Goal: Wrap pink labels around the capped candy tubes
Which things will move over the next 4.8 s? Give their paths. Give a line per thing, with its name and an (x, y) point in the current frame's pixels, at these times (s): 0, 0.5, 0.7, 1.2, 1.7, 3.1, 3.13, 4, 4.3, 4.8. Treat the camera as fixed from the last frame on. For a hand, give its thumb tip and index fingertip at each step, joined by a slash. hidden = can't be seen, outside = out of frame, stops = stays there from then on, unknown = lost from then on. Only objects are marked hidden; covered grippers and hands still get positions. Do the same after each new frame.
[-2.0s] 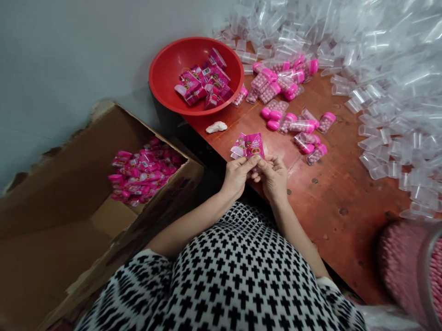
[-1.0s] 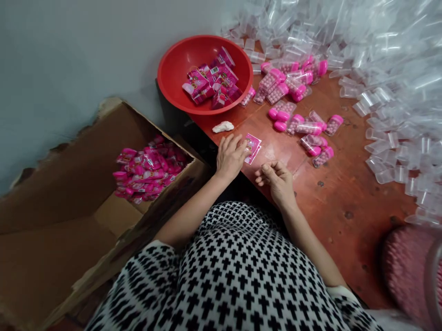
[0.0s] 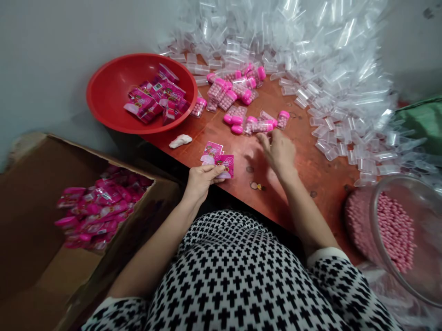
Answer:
pink printed label sleeve: (224, 165) (210, 165) (207, 162) (207, 160) (209, 154) (214, 159) (216, 159) (212, 161) (224, 172) (217, 170)
pink-capped candy tube: (268, 139) (267, 140) (246, 161) (227, 170) (229, 168) (227, 173) (228, 173) (221, 179) (226, 177) (222, 175)
left hand: (228, 166)/(224, 170) (215, 160)/(213, 164) (209, 155)/(210, 158) (214, 152)/(216, 158) (223, 157)/(224, 162) (229, 166)/(228, 174) (230, 168)/(230, 175) (224, 168)/(224, 178) (234, 183)/(229, 192) (229, 177)/(227, 186)
right hand: (256, 135)/(263, 138) (266, 149)/(267, 136) (247, 166)/(249, 152) (228, 176)/(230, 167) (226, 175)/(233, 170) (225, 180)/(226, 184) (226, 180)/(227, 184) unknown

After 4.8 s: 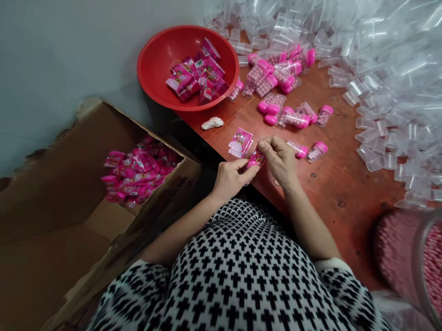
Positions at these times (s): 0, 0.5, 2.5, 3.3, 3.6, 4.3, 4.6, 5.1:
pink printed label sleeve: (256, 157) (247, 137) hidden hidden hidden hidden hidden hidden
pink printed label sleeve: (241, 142) hidden (248, 153) (243, 154) (239, 150) (246, 144) (244, 137) (252, 138)
pink-capped candy tube: (298, 149) (298, 149) (298, 149) (295, 148) (282, 148) (253, 161) (254, 159) (255, 158)
left hand: (258, 168)/(253, 176) (246, 141)/(252, 153) (250, 150)/(248, 153) (245, 146)/(244, 149) (237, 140)/(237, 145) (245, 137)/(244, 144) (254, 141)/(250, 145) (262, 150)/(255, 155)
right hand: (260, 142)/(260, 150) (253, 167)/(255, 163) (250, 149)/(254, 140) (294, 146)/(301, 146) (276, 148)/(280, 146) (251, 166)/(255, 164) stops

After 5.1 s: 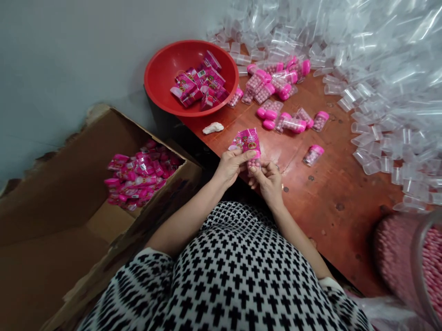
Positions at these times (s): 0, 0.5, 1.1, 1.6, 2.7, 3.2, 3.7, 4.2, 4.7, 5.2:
pink printed label sleeve: (250, 142) (244, 145) (237, 146) (135, 143) hidden hidden hidden hidden hidden hidden
pink-capped candy tube: (253, 160) (251, 159) (243, 161) (126, 143) hidden hidden hidden hidden hidden hidden
pink printed label sleeve: (242, 142) (242, 142) (242, 142) (242, 142) (244, 146) (246, 148) (250, 158) (245, 156) (249, 151) (254, 142)
pink-capped candy tube: (314, 154) (314, 154) (314, 154) (314, 154) (314, 154) (314, 154) (314, 154) (288, 160) (258, 167) (258, 164)
left hand: (259, 152)/(253, 158) (255, 153)/(250, 160) (248, 157)/(245, 159) (138, 151)/(164, 147) (243, 147)/(242, 142) (245, 146)/(244, 141) (254, 161)/(248, 164) (248, 151)/(246, 154) (250, 146)/(248, 151) (261, 151)/(255, 154)
right hand: (252, 166)/(257, 166) (250, 169)/(257, 168) (251, 171)/(255, 167) (244, 164)/(250, 162) (248, 159)/(252, 164) (250, 142)/(259, 134) (270, 145)/(275, 145) unknown

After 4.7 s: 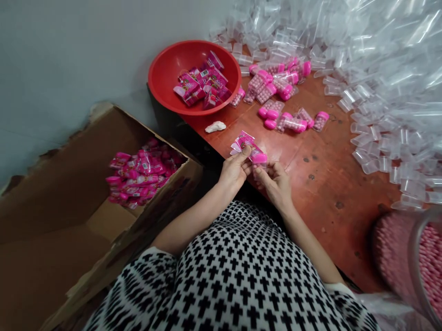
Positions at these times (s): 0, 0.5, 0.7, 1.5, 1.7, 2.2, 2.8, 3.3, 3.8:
pink printed label sleeve: (251, 149) (257, 140) (260, 139) (258, 146) (253, 145) (242, 148) hidden hidden hidden
pink-capped candy tube: (260, 165) (259, 163) (260, 162) (259, 164) (256, 164) (245, 157) hidden hidden hidden
left hand: (252, 145)/(249, 150) (263, 149)/(257, 153) (264, 152)/(258, 158) (265, 158)/(258, 167) (261, 155)/(256, 162) (244, 157)/(243, 164) (218, 129)/(214, 124) (243, 149)/(243, 141) (243, 145)/(243, 148)
right hand: (256, 168)/(259, 165) (257, 167)/(260, 166) (259, 166)/(261, 163) (258, 165)/(265, 165) (258, 168)/(262, 163) (251, 166)/(259, 167) (250, 160)/(254, 168) (251, 161)/(254, 169) (249, 154)/(253, 162)

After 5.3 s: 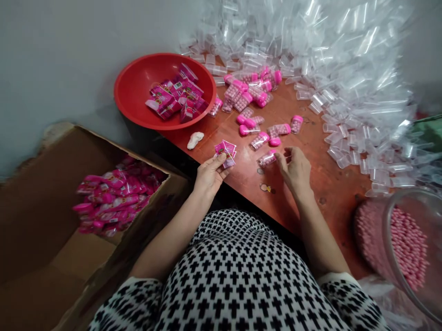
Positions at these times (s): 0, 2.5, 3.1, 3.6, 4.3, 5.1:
pink printed label sleeve: (225, 157) (232, 148) (237, 153) (228, 162) hidden hidden
pink-capped candy tube: (269, 158) (239, 167) (241, 171) (236, 175) hidden hidden
pink printed label sleeve: (229, 147) (229, 147) (229, 147) (229, 147) (229, 147) (230, 156)
left hand: (225, 153)/(224, 156) (240, 160)/(234, 165) (246, 165)/(242, 172) (240, 173)/(239, 176) (225, 157)/(224, 150) unknown
right hand: (275, 153)/(281, 151) (239, 172)/(247, 168) (241, 174)/(247, 170) (240, 175)/(244, 172) (238, 170)/(241, 173) (229, 154)/(235, 143)

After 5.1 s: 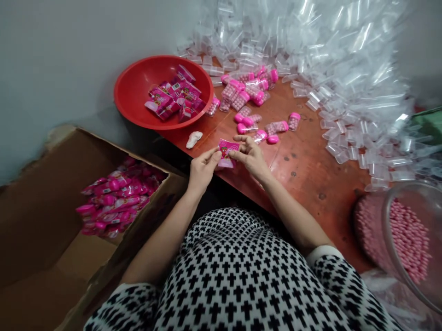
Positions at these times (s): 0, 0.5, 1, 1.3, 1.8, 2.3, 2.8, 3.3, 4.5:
pink printed label sleeve: (227, 153) (227, 159) (223, 155) (225, 155) (226, 152) (229, 148) (234, 145) (230, 148) hidden
pink-capped candy tube: (273, 139) (272, 137) (258, 152) (242, 168) (238, 167) (239, 163) (239, 164) (237, 164) hidden
right hand: (227, 151)/(233, 141) (274, 134)/(263, 131) (256, 159)/(262, 157) (240, 172)/(242, 169) (236, 172)/(240, 170) (238, 168)/(240, 168) (238, 170)/(240, 169) (240, 170)/(243, 164) (240, 159)/(244, 166)

